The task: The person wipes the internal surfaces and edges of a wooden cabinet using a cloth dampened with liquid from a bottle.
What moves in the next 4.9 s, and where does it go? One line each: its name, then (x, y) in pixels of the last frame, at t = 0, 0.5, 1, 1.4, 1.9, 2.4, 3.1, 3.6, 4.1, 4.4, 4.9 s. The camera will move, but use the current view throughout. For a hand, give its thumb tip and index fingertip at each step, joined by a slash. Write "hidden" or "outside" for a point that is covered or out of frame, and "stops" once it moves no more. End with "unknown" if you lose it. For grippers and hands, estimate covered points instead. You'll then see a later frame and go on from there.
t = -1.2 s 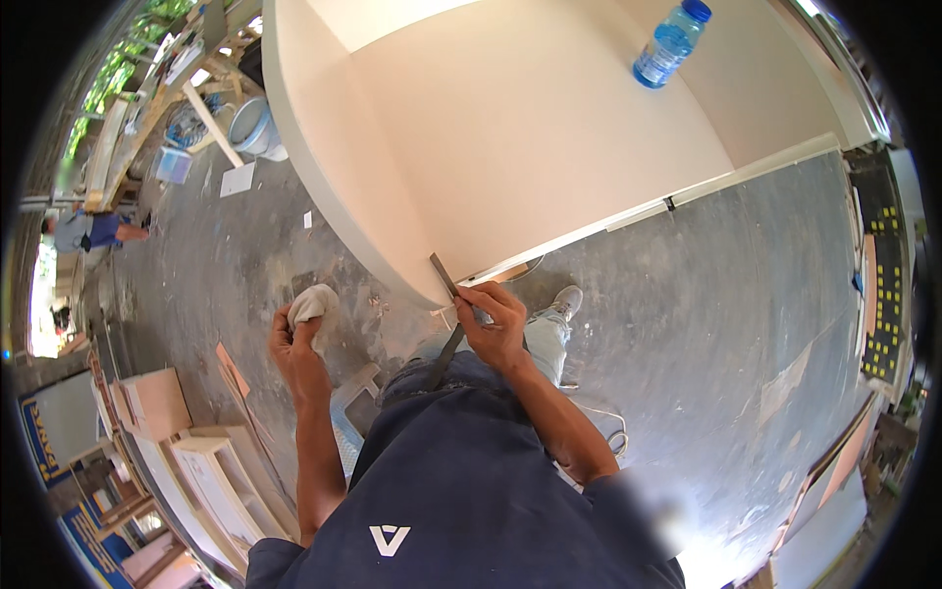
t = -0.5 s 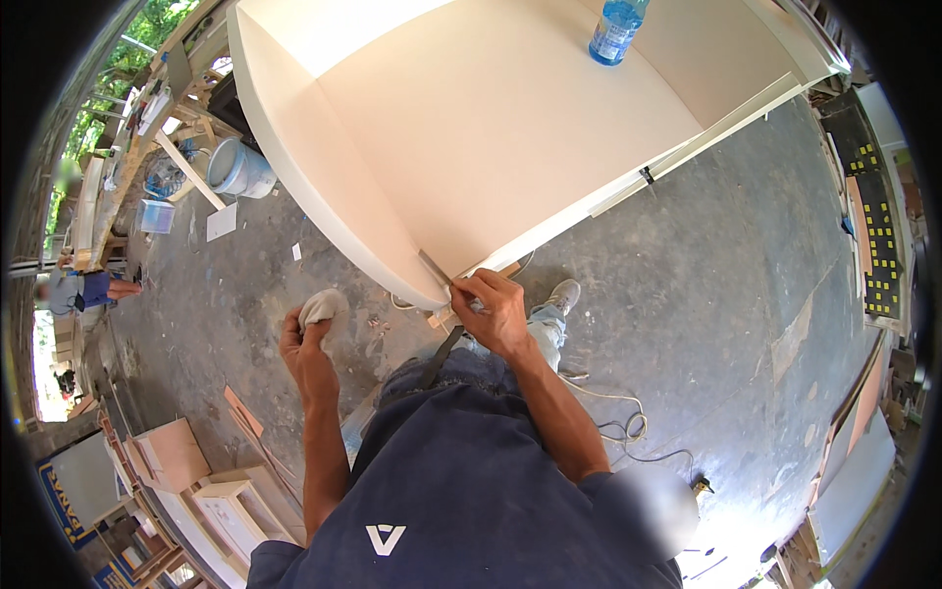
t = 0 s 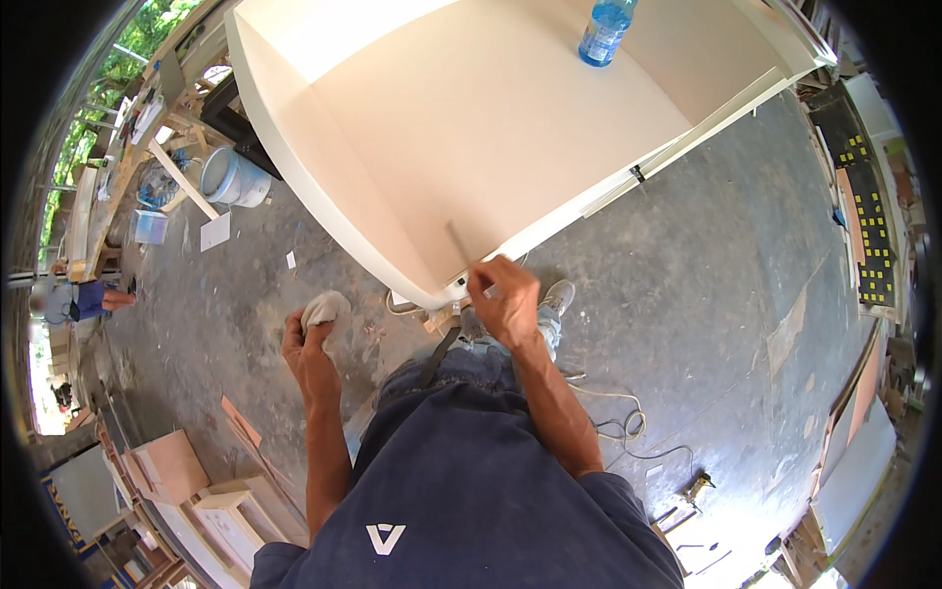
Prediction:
crumpled white cloth: (325, 309) (333, 305) (336, 309) (342, 298) (337, 310) (341, 312) (337, 310) (336, 316) (308, 305) (267, 331) (430, 237)
thin flat metal blade: (459, 246) (469, 238) (540, 200) (524, 218) (532, 202) (456, 268) (468, 245) (487, 232) (505, 220) (597, 250) (686, 286)
left hand: (323, 322)/(320, 310) (332, 318)/(329, 304) (337, 321)/(336, 309) (342, 311)/(341, 296) (338, 322)/(335, 307) (342, 323)/(338, 312) (339, 317)/(337, 307) (336, 323)/(335, 314) (306, 313)/(303, 304) (259, 348)/(226, 323) (460, 237)/(423, 216)
right hand: (475, 274)/(474, 269) (483, 270)/(482, 265) (535, 232)/(534, 241) (520, 244)/(519, 246) (535, 237)/(535, 233) (474, 288)/(468, 279) (497, 268)/(495, 267) (560, 228)/(558, 224) (533, 246)/(529, 235) (501, 282)/(497, 270) (683, 295)/(679, 296)

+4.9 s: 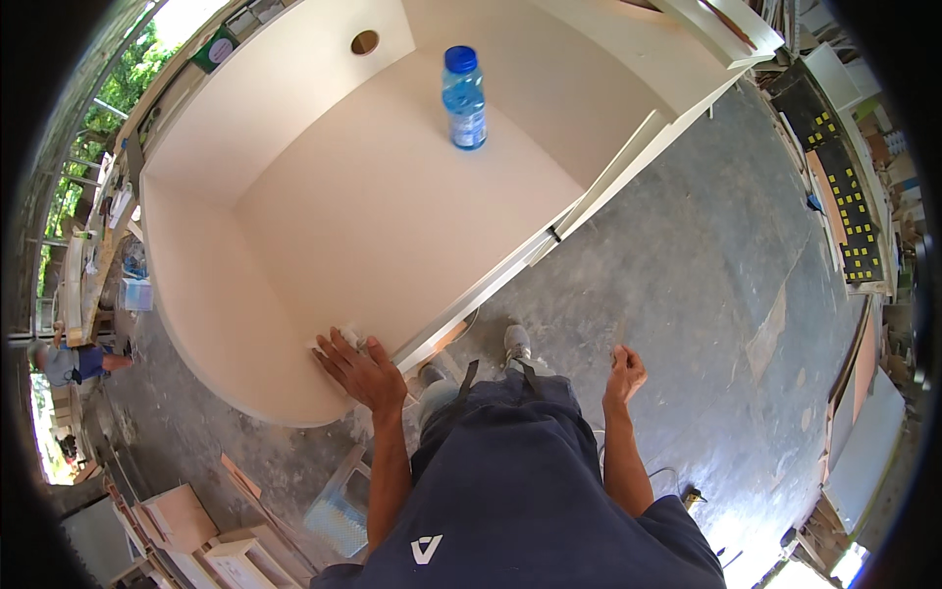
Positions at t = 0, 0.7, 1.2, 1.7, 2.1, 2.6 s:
crumpled white cloth: (341, 345) (490, 261) (618, 347) (616, 343) (507, 128) (602, 324)
thin flat metal blade: (620, 336) (645, 375) (641, 366) (630, 388) (634, 373) hidden
left hand: (367, 341)/(333, 327) (485, 278)/(483, 247) (611, 338)/(626, 329) (607, 331)/(627, 327) (508, 136)/(495, 108) (600, 304)/(607, 292)
right hand: (616, 347)/(613, 346) (645, 380)/(643, 382) (641, 371)/(640, 374) (630, 393)/(630, 396) (635, 380)/(634, 382) (633, 376)/(634, 380)

